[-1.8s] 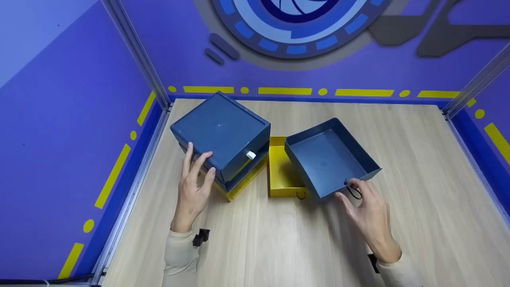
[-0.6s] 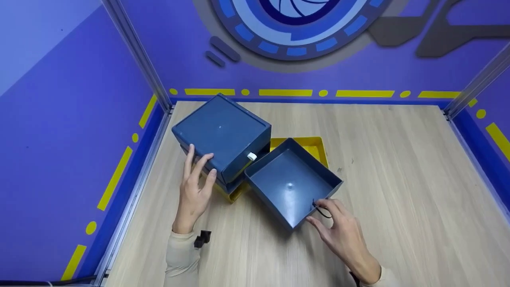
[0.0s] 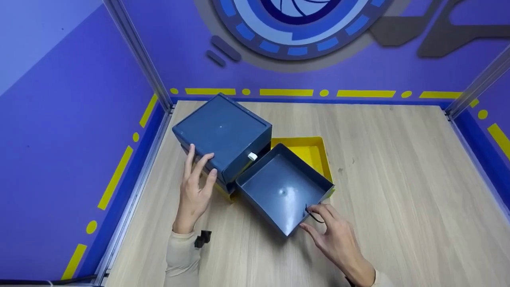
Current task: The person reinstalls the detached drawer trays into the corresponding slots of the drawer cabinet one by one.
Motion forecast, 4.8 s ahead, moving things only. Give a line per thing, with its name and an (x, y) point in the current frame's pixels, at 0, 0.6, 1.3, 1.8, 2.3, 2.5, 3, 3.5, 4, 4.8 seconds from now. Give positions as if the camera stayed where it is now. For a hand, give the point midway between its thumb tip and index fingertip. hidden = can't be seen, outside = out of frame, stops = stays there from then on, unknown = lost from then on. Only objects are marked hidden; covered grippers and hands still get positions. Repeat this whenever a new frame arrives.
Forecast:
dark blue drawer tray: (284, 188) (278, 189) (272, 185) (269, 183) (268, 183) (268, 183) (265, 180) (261, 177) (257, 173) (253, 171)
right hand: (306, 221) (302, 222) (292, 214) (287, 210) (291, 211) (290, 210) (283, 204) (275, 197) (268, 191) (258, 182)

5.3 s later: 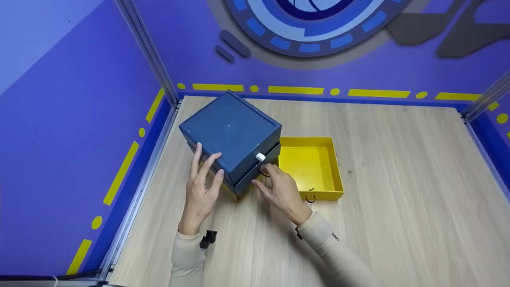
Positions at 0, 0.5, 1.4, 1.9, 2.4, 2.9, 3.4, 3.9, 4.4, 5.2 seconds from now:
yellow drawer tray: (310, 167) (310, 167) (310, 167) (310, 167) (310, 167) (309, 170) (311, 171) (314, 172) (318, 176) (313, 193)
right hand: (260, 179) (258, 179) (278, 173) (295, 180) (309, 188) (309, 198) (309, 198) (317, 197) (321, 204) (319, 222)

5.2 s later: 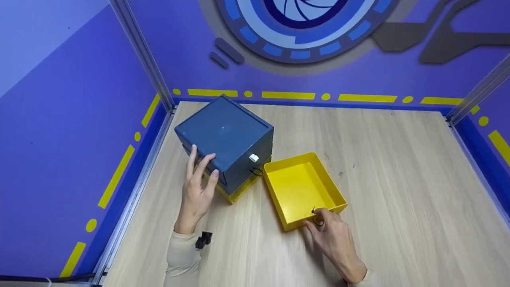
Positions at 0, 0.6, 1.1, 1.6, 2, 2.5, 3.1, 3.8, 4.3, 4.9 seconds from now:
yellow drawer tray: (304, 191) (284, 199) (277, 197) (272, 200) (270, 200) (267, 196) (266, 196) (263, 192) (259, 188) (253, 184)
right hand: (311, 221) (296, 230) (288, 228) (285, 231) (283, 230) (280, 221) (286, 217) (280, 213) (271, 203) (261, 195)

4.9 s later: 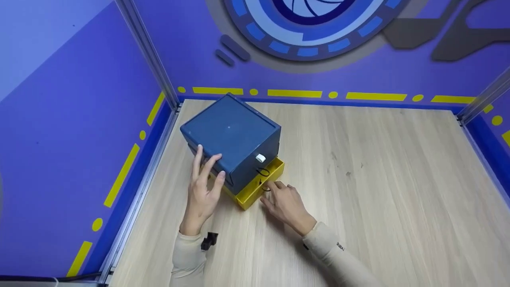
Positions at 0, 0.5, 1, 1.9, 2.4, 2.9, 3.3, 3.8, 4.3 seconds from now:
dark blue drawer tray: (257, 171) (257, 171) (257, 171) (257, 171) (257, 171) (258, 171) (261, 175) (276, 179) (286, 185)
yellow drawer tray: (259, 184) (256, 183) (254, 183) (256, 182) (256, 182) (256, 182) (260, 184) (274, 189) (284, 194)
blue and yellow drawer cabinet: (232, 144) (232, 144) (232, 144) (232, 144) (232, 144) (233, 145) (243, 144) (270, 145) (288, 149)
right hand: (267, 195) (261, 192) (259, 190) (261, 198) (278, 138) (272, 137) (282, 144) (305, 158) (318, 170)

